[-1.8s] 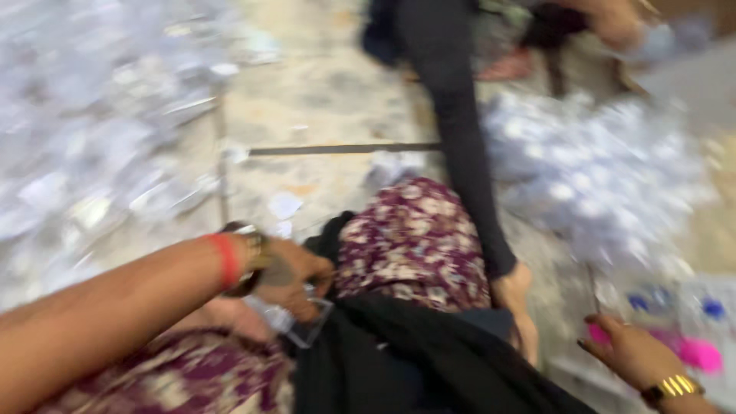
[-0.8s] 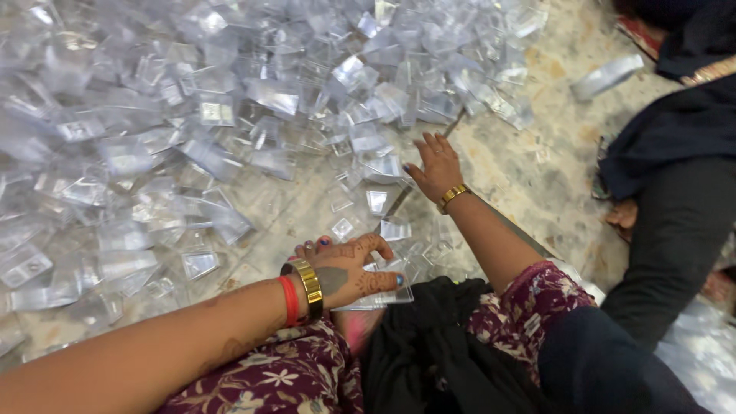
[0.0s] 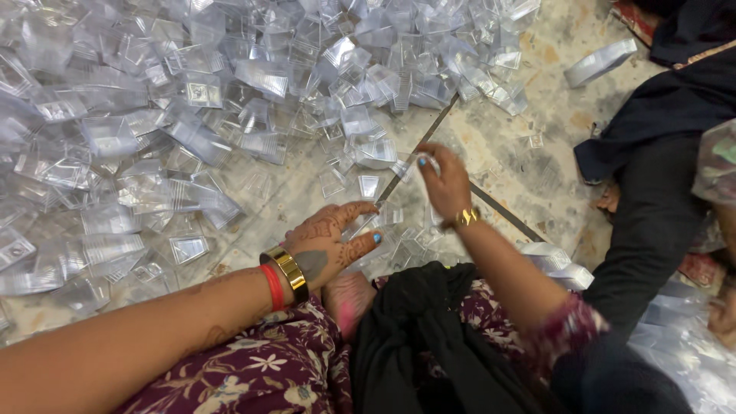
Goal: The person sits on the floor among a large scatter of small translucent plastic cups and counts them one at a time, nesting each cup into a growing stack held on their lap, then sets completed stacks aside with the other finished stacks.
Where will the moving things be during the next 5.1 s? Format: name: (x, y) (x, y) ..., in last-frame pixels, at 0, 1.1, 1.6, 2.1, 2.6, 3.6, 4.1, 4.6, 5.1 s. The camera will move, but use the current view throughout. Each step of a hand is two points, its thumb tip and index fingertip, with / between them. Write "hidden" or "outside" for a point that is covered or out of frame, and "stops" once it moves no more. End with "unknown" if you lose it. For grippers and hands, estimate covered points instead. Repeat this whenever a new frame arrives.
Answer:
stack of nested translucent plastic cups: (360, 233) (370, 241) (373, 247) (377, 264) (403, 242) (463, 201) (451, 208) (411, 233) (419, 226)
small translucent plastic cup: (368, 186) (368, 186) (368, 186) (368, 186) (368, 186) (368, 186) (368, 186) (368, 186) (360, 213)
left hand: (378, 241)/(373, 213) (386, 245)/(381, 215) (386, 250)/(384, 212) (400, 257)/(392, 223) (379, 245)/(363, 214) (357, 174)/(374, 165) (309, 186)/(316, 183) (391, 228)/(386, 220) (354, 205)/(356, 198)
right hand: (425, 165)/(419, 155) (409, 230)/(411, 208) (424, 225)/(417, 236) (400, 274)/(389, 267) (411, 237)/(401, 210) (499, 186)/(465, 182) (486, 186)/(451, 184) (406, 227)/(401, 196) (420, 211)/(417, 190)

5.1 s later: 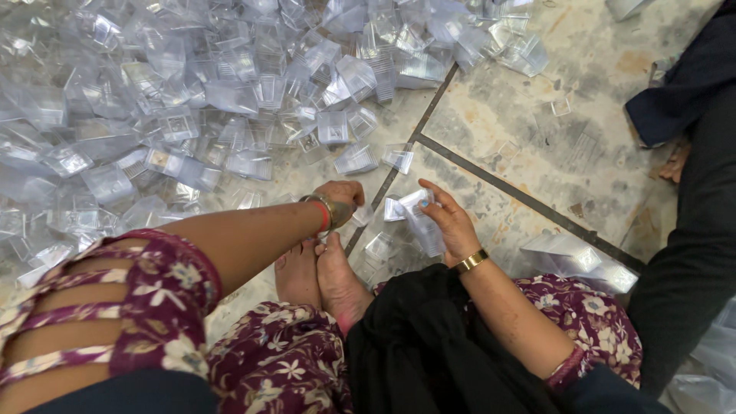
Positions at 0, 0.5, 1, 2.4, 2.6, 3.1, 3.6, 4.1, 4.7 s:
stack of nested translucent plastic cups: (423, 224) (410, 240) (412, 229) (420, 225) (420, 224) (416, 228) (383, 286) (404, 255) (393, 280)
small translucent plastic cup: (362, 215) (391, 218) hidden hidden hidden hidden hidden hidden hidden
small translucent plastic cup: (355, 159) (355, 159) (355, 159) (323, 218) (324, 221) (324, 200) hidden hidden hidden
left hand: (359, 205)/(362, 197) (384, 216)/(387, 208) (344, 243)/(340, 224) (304, 206)/(310, 203) (309, 216)/(312, 207) (312, 203)/(307, 190) (358, 268)/(360, 252) (318, 215)/(327, 197) (361, 261)/(363, 255)
right hand: (421, 209)/(419, 184) (405, 229)/(399, 198) (406, 220)/(404, 192) (431, 204)/(419, 180) (430, 203)/(419, 179) (431, 200)/(417, 194) (375, 269)/(360, 243) (414, 209)/(395, 223) (377, 266)/(366, 254)

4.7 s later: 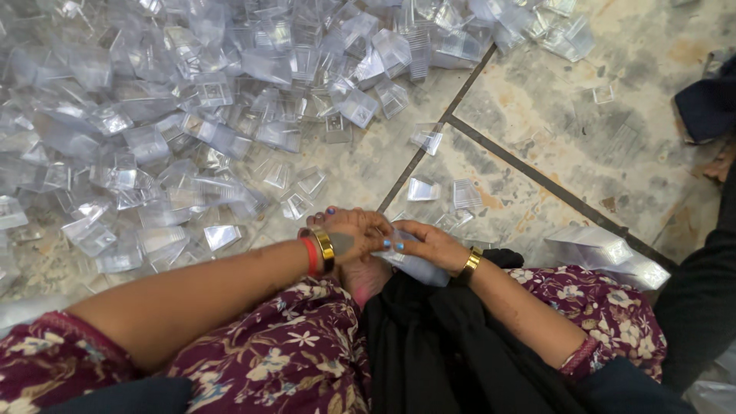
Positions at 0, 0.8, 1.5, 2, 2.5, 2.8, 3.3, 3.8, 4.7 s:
stack of nested translucent plastic cups: (412, 261) (422, 241) (406, 244) (410, 243) (419, 262) (424, 269) (422, 263) (417, 264) (378, 225)
small translucent plastic cup: (311, 181) (311, 181) (384, 222) (394, 221) hidden hidden hidden hidden hidden
left hand: (382, 240)/(384, 234) (319, 179)/(322, 172) (369, 225)/(380, 207) (381, 227)/(389, 204) (378, 246)/(390, 230) (385, 248)/(401, 223) (384, 243)/(395, 217) (386, 268)/(397, 244) (373, 220)/(363, 169)
right hand: (397, 246)/(387, 234) (419, 220)/(410, 210) (401, 246)/(400, 220) (408, 241)/(398, 216) (431, 233)/(395, 230) (438, 234)/(388, 248) (437, 228)/(393, 230) (435, 221)/(395, 218) (416, 212)/(405, 193)

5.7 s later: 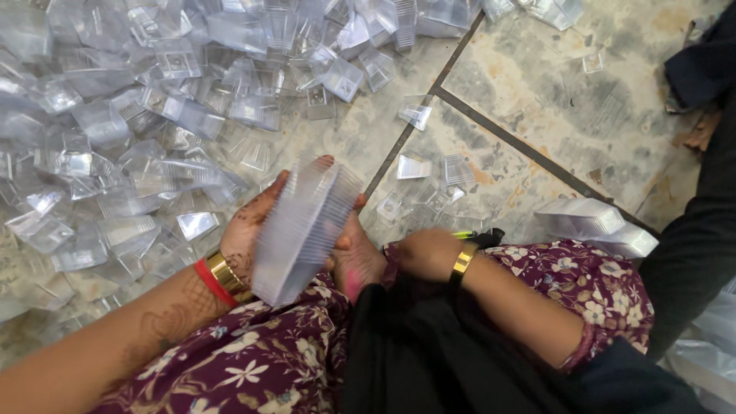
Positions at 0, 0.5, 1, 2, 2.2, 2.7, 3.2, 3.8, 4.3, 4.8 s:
stack of nested translucent plastic cups: (304, 232) (354, 220) (337, 242) (380, 234) (376, 232) (377, 229) (408, 251) (424, 244) (422, 234) (417, 226)
small neon green cutter: (466, 235) hidden hidden (424, 260) (423, 258) (448, 242) (459, 235) (469, 230) (464, 230) (460, 238)
left hand: (280, 168)/(334, 160) (332, 168)/(370, 136) (348, 226)/(361, 166) (358, 185)/(351, 152) (355, 194)/(357, 159) (353, 248)/(376, 174) (412, 309)/(432, 203) (428, 308)/(459, 206) (433, 294)/(449, 197) (432, 281)/(444, 184)
right hand: (407, 268)/(409, 266) (418, 230)/(420, 228) (433, 241)/(430, 237) (403, 277)/(394, 206) (395, 280)/(391, 210) (449, 205)/(428, 208) (442, 309)/(438, 226) (436, 292)/(445, 214) (440, 277)/(440, 203) (435, 259)/(439, 224)

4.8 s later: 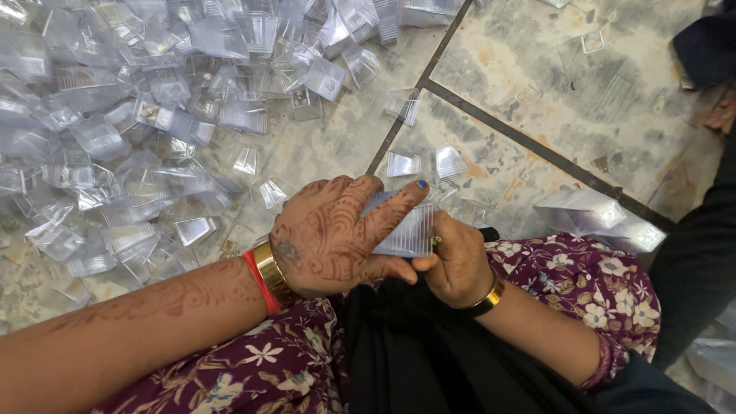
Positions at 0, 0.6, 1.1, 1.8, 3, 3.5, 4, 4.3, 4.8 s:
stack of nested translucent plastic cups: (394, 228) (381, 224) (369, 281) (371, 282) (368, 272) (369, 260) (367, 254) (357, 232) (352, 220)
small neon green cutter: (436, 240) (458, 227) (421, 241) (423, 247) (424, 247) (429, 237) (425, 235) (422, 234) (386, 234)
left hand: (407, 286)/(418, 185) (396, 238)/(377, 164) (386, 264)/(398, 242) (388, 267)/(391, 245) (387, 247)/(402, 223) (386, 236)/(398, 197) (383, 209)/(393, 190) (363, 186)/(358, 162) (334, 176)/(325, 148)
right hand: (415, 261)/(424, 223) (446, 245)/(446, 234) (421, 313)/(411, 231) (418, 311)/(414, 249) (416, 288)/(412, 243) (420, 255)/(415, 220) (431, 238)/(410, 242) (423, 227)/(417, 234) (375, 237)/(369, 217)

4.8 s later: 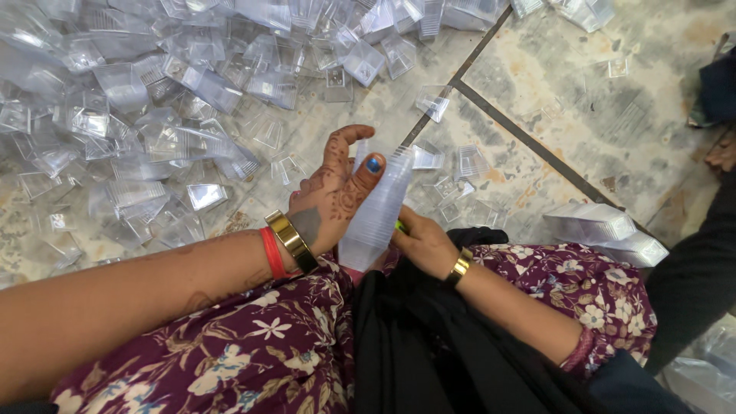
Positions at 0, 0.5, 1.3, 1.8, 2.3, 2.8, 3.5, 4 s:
stack of nested translucent plastic cups: (375, 207) (400, 191) (411, 178) (368, 135) (420, 216) (412, 223) (400, 225) (405, 220)
small neon green cutter: (400, 227) (449, 244) (472, 253) (477, 236) (484, 223) (457, 231) stops
left hand: (379, 158)/(364, 131) (400, 204)/(368, 121) (413, 203)/(376, 103) (381, 171)/(329, 79) (408, 269)/(419, 168) (401, 193)/(402, 147) (371, 214)/(377, 173) (405, 182)/(425, 149)
right hand: (389, 228)/(384, 209) (411, 249)/(436, 189) (429, 248)/(455, 192) (448, 244)/(468, 192) (470, 219)/(496, 183) (430, 243)/(456, 172) stops

